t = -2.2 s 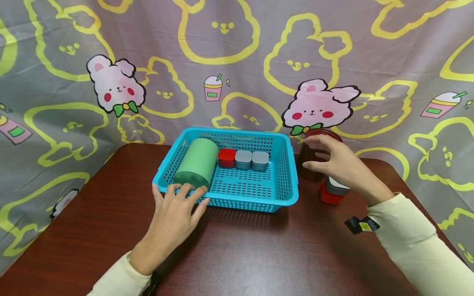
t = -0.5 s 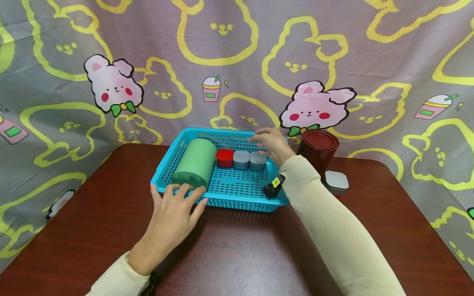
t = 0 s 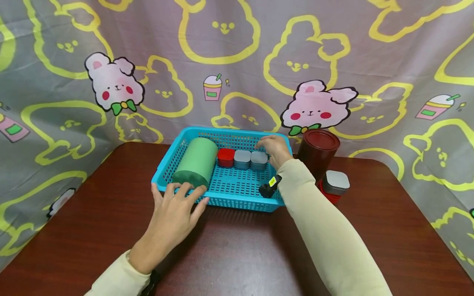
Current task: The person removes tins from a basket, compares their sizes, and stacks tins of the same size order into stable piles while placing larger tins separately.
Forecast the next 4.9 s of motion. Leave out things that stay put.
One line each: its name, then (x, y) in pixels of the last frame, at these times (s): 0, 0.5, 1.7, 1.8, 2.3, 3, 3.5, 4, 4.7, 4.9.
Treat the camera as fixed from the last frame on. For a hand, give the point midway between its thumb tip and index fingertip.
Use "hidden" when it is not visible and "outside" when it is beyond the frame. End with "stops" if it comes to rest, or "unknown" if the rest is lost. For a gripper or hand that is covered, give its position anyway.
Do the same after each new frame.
small silver square tin: (258, 160) (258, 160) (257, 162) (257, 162) (257, 162) (257, 161) (258, 153) (269, 148) (310, 161) (325, 165)
right hand: (257, 143) (254, 147) (258, 155) (258, 156) (257, 156) (257, 154) (256, 149) (266, 144) (307, 156) (323, 161)

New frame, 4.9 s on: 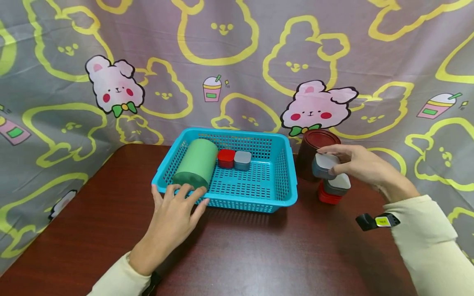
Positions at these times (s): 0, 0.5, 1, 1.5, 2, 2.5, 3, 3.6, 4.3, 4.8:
small silver square tin: (324, 165) (342, 172) stops
right hand: (323, 161) (340, 169) (342, 170) (340, 162) (310, 142) (269, 128) (242, 129) (239, 136) (239, 146) (240, 154)

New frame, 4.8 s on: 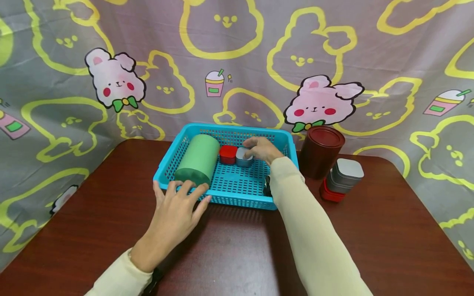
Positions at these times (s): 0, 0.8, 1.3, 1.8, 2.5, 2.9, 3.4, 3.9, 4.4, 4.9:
small silver square tin: (244, 157) (242, 159) (244, 159) (247, 155) (257, 143) (282, 141) (332, 149) (354, 158) stops
right hand: (242, 151) (241, 156) (242, 155) (246, 150) (256, 138) (279, 137) (326, 144) (352, 152) (356, 156) (356, 156)

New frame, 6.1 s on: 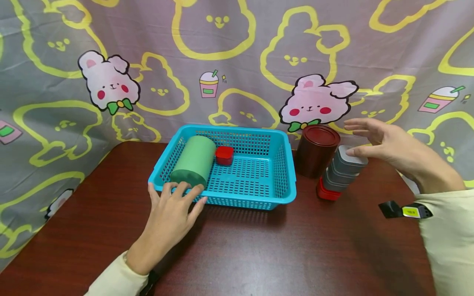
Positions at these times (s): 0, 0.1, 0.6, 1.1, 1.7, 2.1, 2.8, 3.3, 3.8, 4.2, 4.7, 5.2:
right hand: (343, 137) (337, 132) (293, 118) (254, 118) (232, 124) (225, 128) (225, 136) (223, 144) (221, 152) (221, 156) (221, 155) (223, 151)

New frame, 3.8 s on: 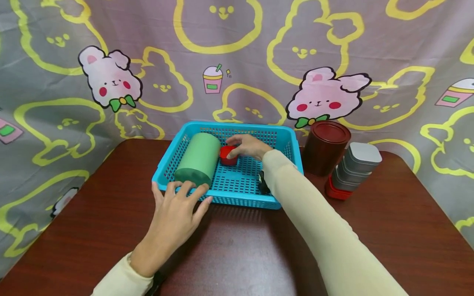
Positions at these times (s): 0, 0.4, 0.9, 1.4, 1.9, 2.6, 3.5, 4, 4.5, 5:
small red square tin: (228, 155) (227, 156) (228, 156) (230, 153) (231, 150) (240, 142) (316, 144) (366, 142) (374, 144) (374, 145)
right hand: (225, 150) (226, 153) (226, 153) (228, 149) (229, 146) (239, 137) (314, 138) (364, 137) (374, 136) (374, 138)

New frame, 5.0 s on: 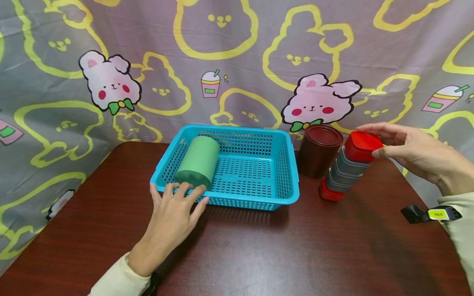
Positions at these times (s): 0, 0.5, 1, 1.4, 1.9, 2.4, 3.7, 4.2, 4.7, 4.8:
large green cylindrical tin: (199, 162) (199, 162) (199, 162) (199, 162) (199, 162) (199, 162) (213, 167) (215, 164) stops
right hand: (365, 141) (364, 133) (343, 117) (296, 116) (243, 118) (211, 121) (193, 149) (198, 150) unknown

